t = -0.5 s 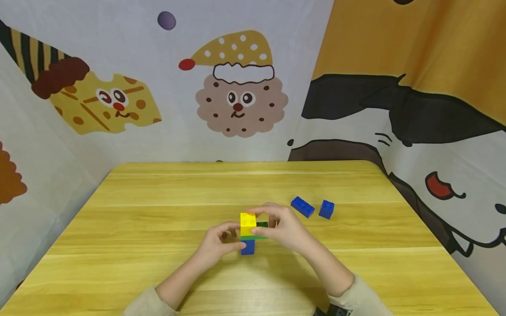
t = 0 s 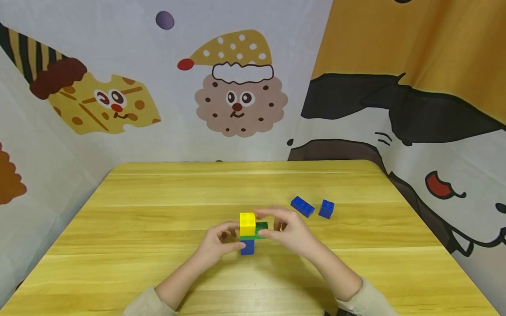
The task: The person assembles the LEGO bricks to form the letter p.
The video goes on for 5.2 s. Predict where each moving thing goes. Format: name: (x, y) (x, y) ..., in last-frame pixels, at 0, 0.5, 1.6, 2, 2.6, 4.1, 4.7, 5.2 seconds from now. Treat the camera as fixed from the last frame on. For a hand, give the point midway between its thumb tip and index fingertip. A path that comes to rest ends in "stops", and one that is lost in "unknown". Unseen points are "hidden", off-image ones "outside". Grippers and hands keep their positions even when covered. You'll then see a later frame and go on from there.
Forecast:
blue square LEGO brick: (327, 209) (327, 209) (327, 209) (326, 209) (327, 209) (326, 204) (317, 201) (308, 204)
right hand: (257, 224) (277, 223) (322, 205) (328, 203) (332, 205) (331, 201) (323, 199) (315, 203)

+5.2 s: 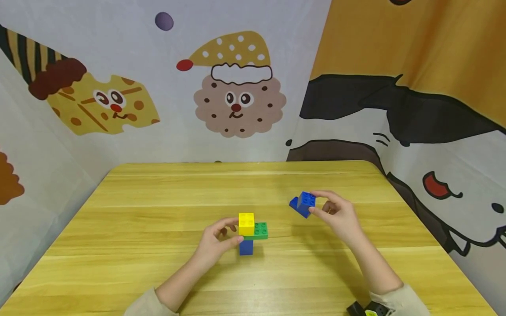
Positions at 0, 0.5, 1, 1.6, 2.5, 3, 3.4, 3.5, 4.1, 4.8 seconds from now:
blue square LEGO brick: (306, 204) (297, 208) (284, 215) (274, 221) (269, 224) stops
right hand: (313, 203) (304, 209) (291, 216) (279, 221) (273, 223) (273, 222) (274, 220) (277, 219) (290, 210) (302, 204)

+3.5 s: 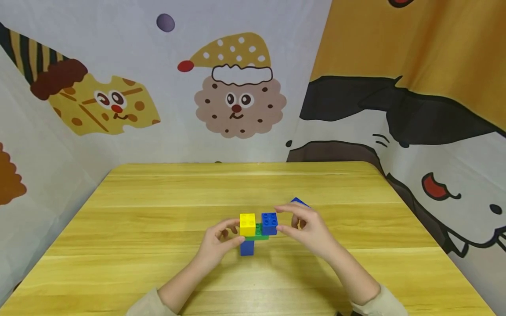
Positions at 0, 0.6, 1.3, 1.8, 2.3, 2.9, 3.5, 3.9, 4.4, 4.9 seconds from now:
right hand: (277, 220) (290, 211) (302, 205) (307, 207) (309, 210) (308, 211) (309, 210) (310, 207) (307, 202) (305, 200)

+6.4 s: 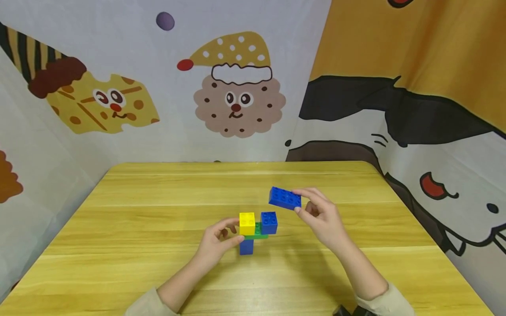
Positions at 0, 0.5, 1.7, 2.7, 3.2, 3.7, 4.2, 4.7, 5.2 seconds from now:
long flat blue LEGO brick: (285, 198) (276, 204) (260, 209) (257, 214) stops
right hand: (295, 201) (287, 207) (269, 211) (264, 217) (263, 217) (262, 218) stops

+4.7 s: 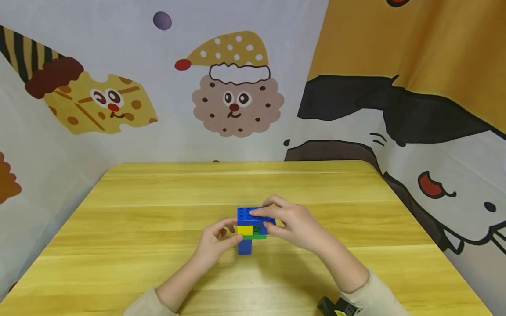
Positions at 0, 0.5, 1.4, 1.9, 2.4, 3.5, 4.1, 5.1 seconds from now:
yellow, green and blue LEGO stack: (247, 236) (247, 236) (246, 236) (247, 236) (247, 237) (248, 234) (252, 226) (253, 215)
blue square LEGO brick: (265, 229) (265, 229) (265, 229) (268, 226) (269, 226) (269, 221) (272, 210) (270, 199)
long flat blue LEGO brick: (253, 216) (254, 216) (253, 216) (254, 215) (254, 216) (253, 209) (257, 197) (257, 188)
left hand: (243, 230) (243, 231) (243, 231) (243, 230) (243, 232) (242, 231) (247, 222) (247, 207)
right hand: (258, 220) (259, 221) (259, 221) (266, 217) (274, 222) (274, 219) (278, 207) (276, 198)

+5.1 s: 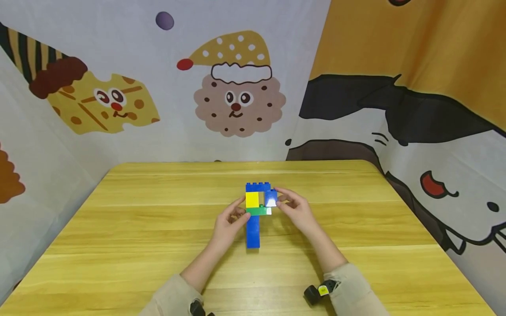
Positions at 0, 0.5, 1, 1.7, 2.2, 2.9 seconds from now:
long flat blue LEGO brick: (259, 187) (259, 188) (258, 188) (257, 195) stops
right hand: (277, 197) (277, 197) (275, 198) (274, 204) stops

